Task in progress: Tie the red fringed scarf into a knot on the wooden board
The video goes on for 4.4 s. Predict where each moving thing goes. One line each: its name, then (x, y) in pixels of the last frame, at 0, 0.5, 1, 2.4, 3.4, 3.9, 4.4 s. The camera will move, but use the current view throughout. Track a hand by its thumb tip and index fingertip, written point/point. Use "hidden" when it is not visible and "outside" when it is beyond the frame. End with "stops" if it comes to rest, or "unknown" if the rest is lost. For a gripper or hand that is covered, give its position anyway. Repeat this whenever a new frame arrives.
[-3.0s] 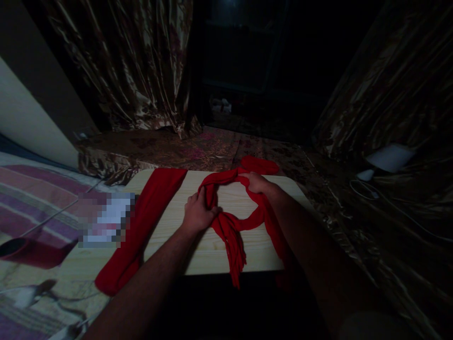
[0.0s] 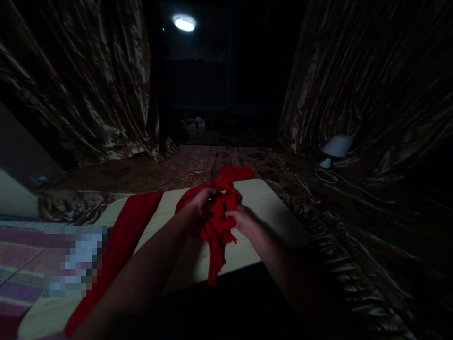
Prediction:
red fringed scarf: (219, 210) (230, 213) (220, 225) (215, 220) (207, 219) (214, 221) (211, 216)
left hand: (218, 194)/(221, 195) (228, 211)/(230, 211) unknown

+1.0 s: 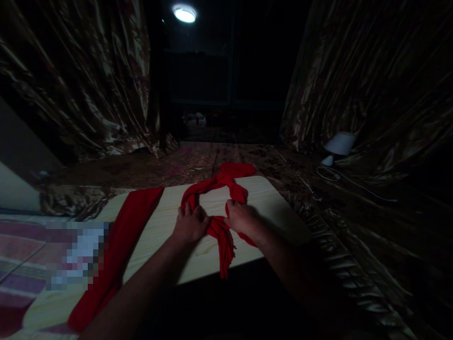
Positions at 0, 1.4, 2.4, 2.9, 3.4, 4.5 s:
red fringed scarf: (221, 221) (216, 216) (208, 215) (214, 217) (212, 212) (216, 210)
right hand: (224, 219)/(225, 207) (213, 198)/(214, 198) (194, 244)/(190, 237) (228, 201)/(230, 189) (229, 190)/(233, 180) (230, 215)/(232, 200)

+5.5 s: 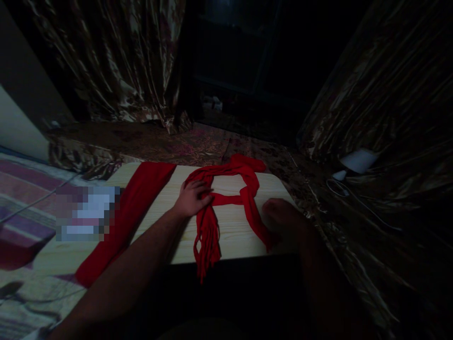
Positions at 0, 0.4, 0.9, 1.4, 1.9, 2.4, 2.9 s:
left hand: (210, 197)/(210, 189) (187, 180)/(182, 173) (184, 183)/(182, 177) (190, 184)/(188, 180) (209, 195)/(209, 186) stops
right hand: (263, 207)/(262, 209) (258, 175)/(255, 176) (261, 182)/(260, 181) (257, 184)/(255, 182) (251, 183)/(255, 173) (245, 187)/(245, 180) (245, 187)/(245, 180)

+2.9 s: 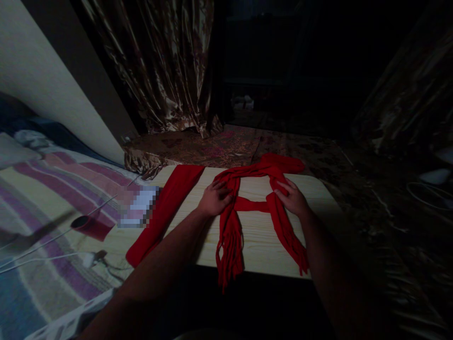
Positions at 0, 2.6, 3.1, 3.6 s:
left hand: (231, 196)/(232, 191) (225, 193)/(226, 189) (225, 193)/(227, 189) (221, 186)/(205, 172)

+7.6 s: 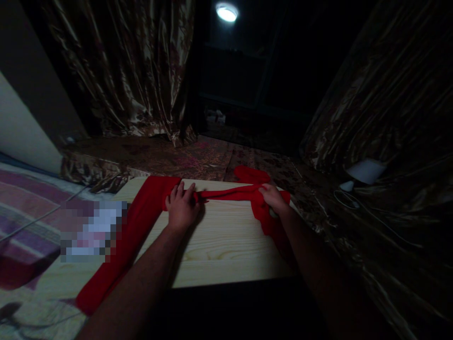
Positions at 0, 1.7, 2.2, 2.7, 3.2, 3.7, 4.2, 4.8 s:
red fringed scarf: (228, 195) (236, 201) (232, 212) (228, 212) (233, 188) (235, 198) (234, 211) (225, 212)
left hand: (198, 201)/(194, 186) (173, 203)/(173, 196) (176, 200)/(180, 196) (181, 212)/(174, 210) (168, 213)/(157, 210) (151, 204)/(143, 213) (164, 203)/(164, 196) (207, 223)/(204, 206)
right hand: (258, 189)/(255, 191) (263, 213)/(257, 210) (248, 207)/(245, 210) (245, 208)/(243, 206) (263, 183)/(262, 182) (259, 187)/(260, 191) (257, 196)/(257, 194) (231, 217)/(231, 203)

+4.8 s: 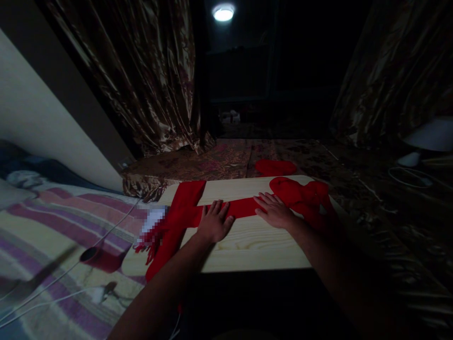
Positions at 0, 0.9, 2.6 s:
right hand: (256, 211)/(254, 197) (257, 208)/(257, 196) (271, 206)/(266, 189)

